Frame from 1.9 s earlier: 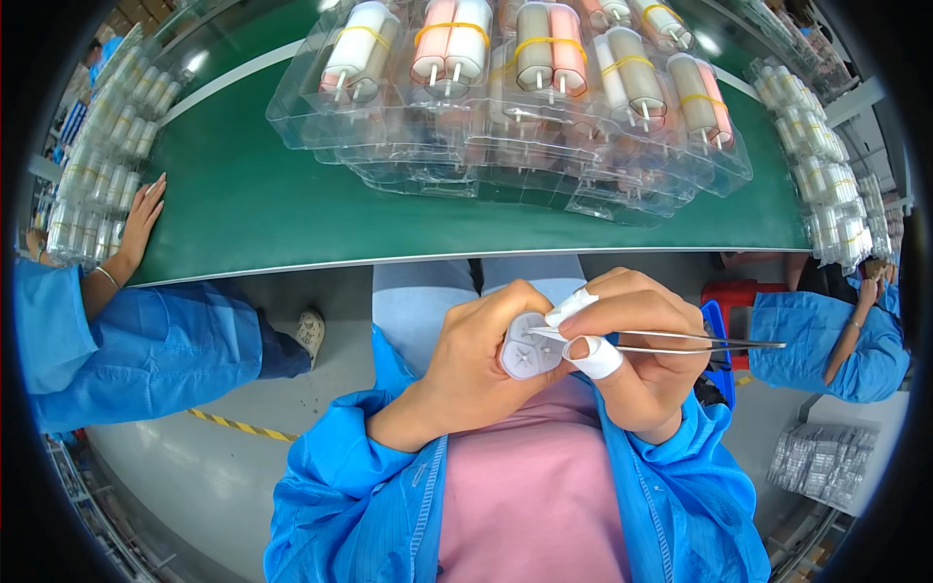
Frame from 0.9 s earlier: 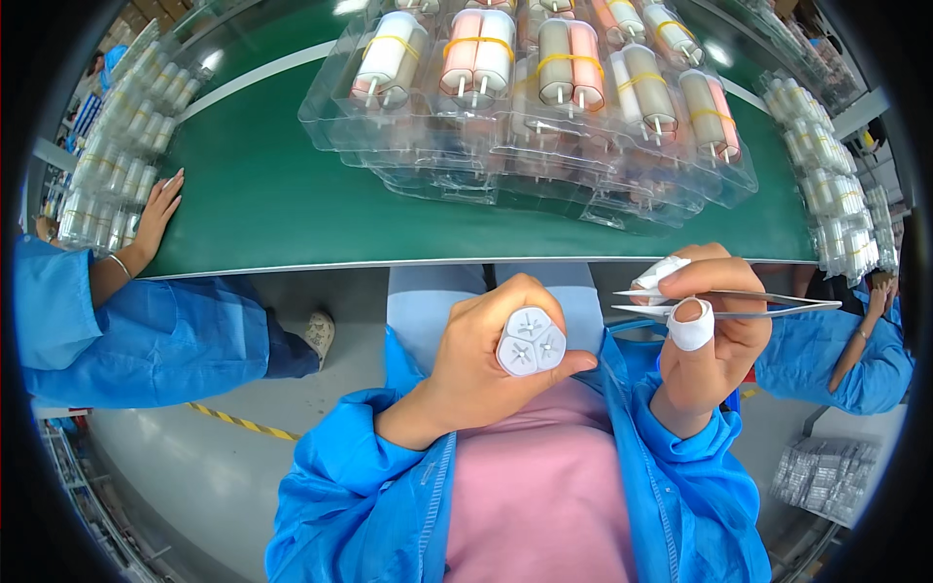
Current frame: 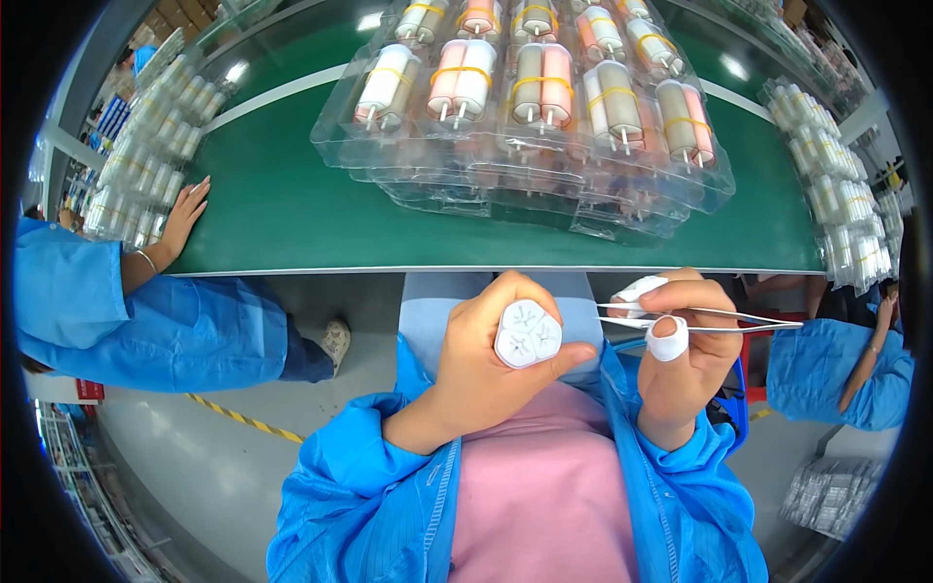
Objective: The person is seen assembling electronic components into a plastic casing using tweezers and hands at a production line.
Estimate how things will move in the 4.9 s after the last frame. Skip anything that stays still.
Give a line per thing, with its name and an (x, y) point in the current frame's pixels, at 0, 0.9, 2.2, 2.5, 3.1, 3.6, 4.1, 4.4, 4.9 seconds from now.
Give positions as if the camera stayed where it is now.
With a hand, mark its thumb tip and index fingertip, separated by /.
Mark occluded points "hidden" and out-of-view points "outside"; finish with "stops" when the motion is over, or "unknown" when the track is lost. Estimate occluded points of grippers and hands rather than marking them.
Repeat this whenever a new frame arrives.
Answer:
metal tweezers with white tips: (700, 319) (672, 352) (735, 231) (732, 231) (737, 224) (781, 258) (684, 304) (618, 334) (600, 335)
banded three-tube bundle with white cap: (528, 334) (545, 357) hidden hidden hidden outside hidden hidden hidden
banded three-tube bundle with white cap: hidden hidden outside outside outside (419, 271) (513, 330) (522, 349) (521, 351)
left hand: (586, 353)/(551, 323) (584, 346)/(563, 331) outside outside outside (444, 330)/(443, 206) (552, 339)/(532, 288) (548, 352)/(531, 327) (545, 353)/(529, 326)
right hand: (642, 326)/(646, 297) (590, 358)/(602, 333) (711, 215)/(710, 213) (709, 217)/(708, 213) (719, 206)/(722, 195) (772, 243)/(768, 222) (647, 313)/(648, 282) (536, 363)/(544, 322) (516, 359)/(521, 325)

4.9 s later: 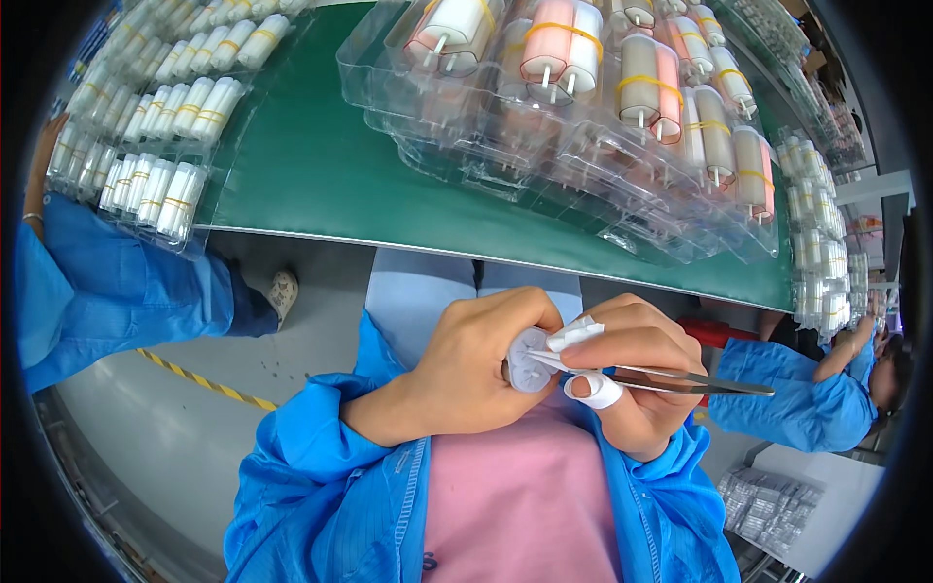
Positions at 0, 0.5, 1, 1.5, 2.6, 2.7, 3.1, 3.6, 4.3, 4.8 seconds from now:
metal tweezers with white tips: (652, 377) (649, 377) (654, 376) (648, 379) (661, 387) (658, 390) (644, 404) (656, 378) (654, 389) (655, 388)
left hand: (560, 369)/(552, 341) (560, 367)/(551, 342) (561, 369)/(553, 344) (552, 369)/(549, 343) (558, 379)/(551, 350) (560, 382)/(553, 353) (558, 389)/(554, 357) (568, 373)/(563, 315) (573, 372)/(553, 326) (573, 371)/(549, 329)
right hand: (551, 387)/(569, 355) (552, 379)/(568, 356) (558, 381)/(577, 355) (550, 379)/(565, 353) (556, 387)/(572, 360) (556, 389)/(572, 362) (542, 395)/(553, 374) (570, 376)/(588, 347) (556, 390)/(577, 363) (559, 387)/(576, 365)

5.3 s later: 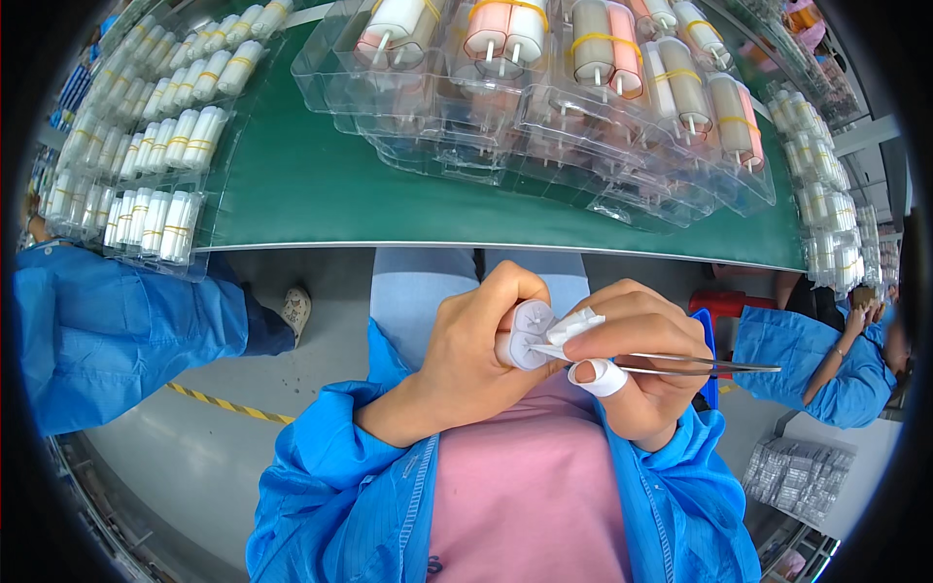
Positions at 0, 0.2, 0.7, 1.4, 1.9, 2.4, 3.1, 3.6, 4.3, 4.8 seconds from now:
metal tweezers with white tips: (656, 363) (647, 370) (653, 329) (655, 351) (657, 339) (656, 336) (657, 347) (652, 339) (651, 346) (665, 346)
left hand: (576, 351)/(544, 309) (570, 348)/(541, 311) (559, 331)/(530, 298) (572, 352)/(537, 314) (583, 358)/(544, 320) (579, 354)/(544, 317) (578, 352)/(545, 317) (541, 322)/(531, 306) (572, 356)/(541, 311) (579, 350)/(548, 290)
right hand: (555, 370)/(571, 345) (548, 366)/(560, 344) (553, 343)/(559, 323) (557, 360)/(568, 333) (563, 346)/(573, 320) (568, 336)/(574, 317) (557, 352)/(571, 326) (551, 334)/(555, 319) (558, 345)/(568, 321) (566, 353)/(584, 322)

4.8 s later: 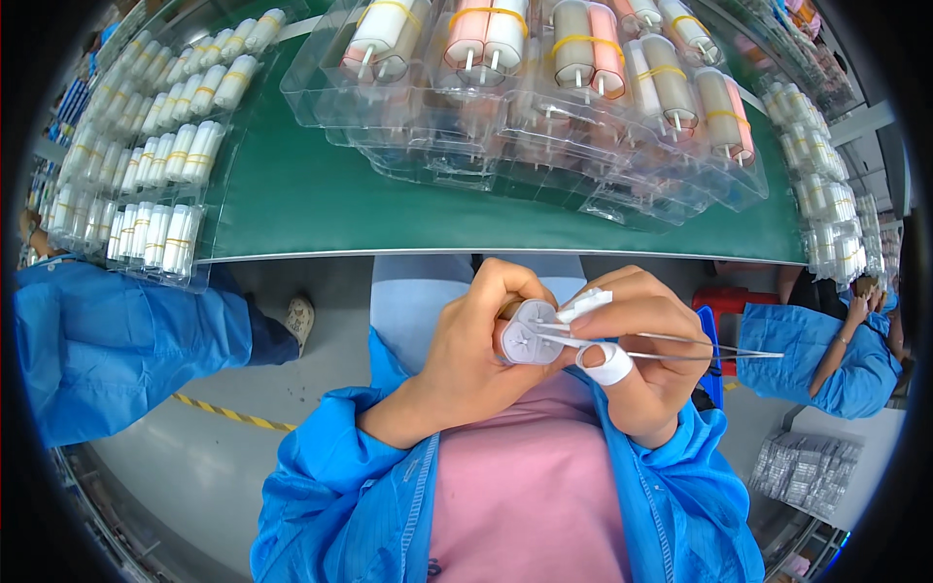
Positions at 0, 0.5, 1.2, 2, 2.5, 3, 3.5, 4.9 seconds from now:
metal tweezers with white tips: (659, 345) (646, 359) (644, 354) (638, 344) (644, 345) (679, 315) (671, 326) (670, 324)
left hand: (576, 352)/(542, 293) (562, 353)/(554, 305) (557, 346)/(548, 303) (552, 340)/(542, 298) (551, 338)/(542, 302) (571, 345)/(543, 303) (580, 354)/(549, 310) (571, 351)/(541, 309)
right hand: (561, 355)/(577, 324) (543, 370)/(558, 339) (544, 360)/(560, 333) (543, 344)/(548, 321) (547, 345)/(554, 327) (602, 324)/(610, 302) (591, 342)/(603, 309) (598, 344)/(605, 316)

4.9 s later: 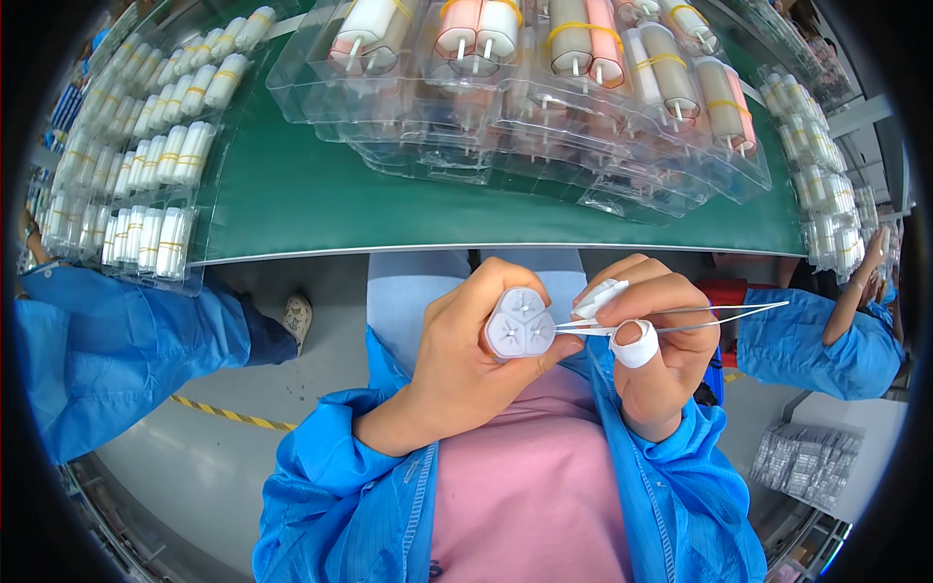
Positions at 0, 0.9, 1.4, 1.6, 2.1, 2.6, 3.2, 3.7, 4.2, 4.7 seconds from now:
metal tweezers with white tips: (672, 319) (670, 332) (675, 317) (678, 318) (667, 321) (663, 324) (663, 336) stops
banded three-tube bundle with white cap: (519, 325) (510, 354) (514, 333) (527, 323) (544, 330) stops
left hand: (571, 347)/(539, 305) (539, 334)/(528, 309) (568, 345)/(538, 300) (571, 344)/(549, 290) (569, 349)/(566, 297) (560, 345)/(560, 293) (563, 351)/(562, 302) (564, 351)/(563, 300) (551, 345)/(555, 294) (560, 347)/(559, 300)
right hand: (598, 340)/(604, 312) (586, 362)/(600, 327) (609, 337)/(609, 310) (609, 340)/(612, 307) (579, 331)/(591, 301) (574, 331)/(583, 307) (567, 344)/(580, 317) (569, 349)/(585, 320) (559, 332)/(562, 310) (563, 338)/(572, 317)

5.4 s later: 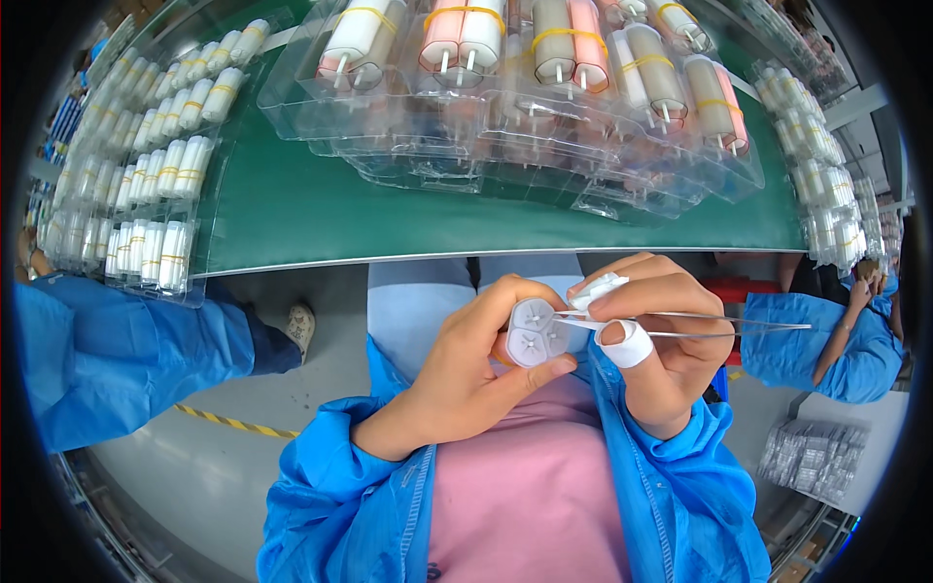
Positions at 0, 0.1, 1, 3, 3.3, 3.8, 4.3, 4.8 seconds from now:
metal tweezers with white tips: (682, 324) (681, 324) (667, 332) (696, 309) (684, 329) (677, 338) stops
banded three-tube bundle with white cap: (534, 334) (533, 334) (542, 339) (559, 311) stops
left hand: (570, 363)/(559, 308) (571, 368)/(559, 308) (569, 367)/(561, 306) (572, 346)/(573, 265) (568, 343)/(576, 265) stops
right hand: (589, 334)/(600, 302) (586, 332)/(598, 303) (567, 337)/(574, 313) (623, 314)/(635, 284) (593, 343)/(608, 309) (580, 346)/(597, 316) stops

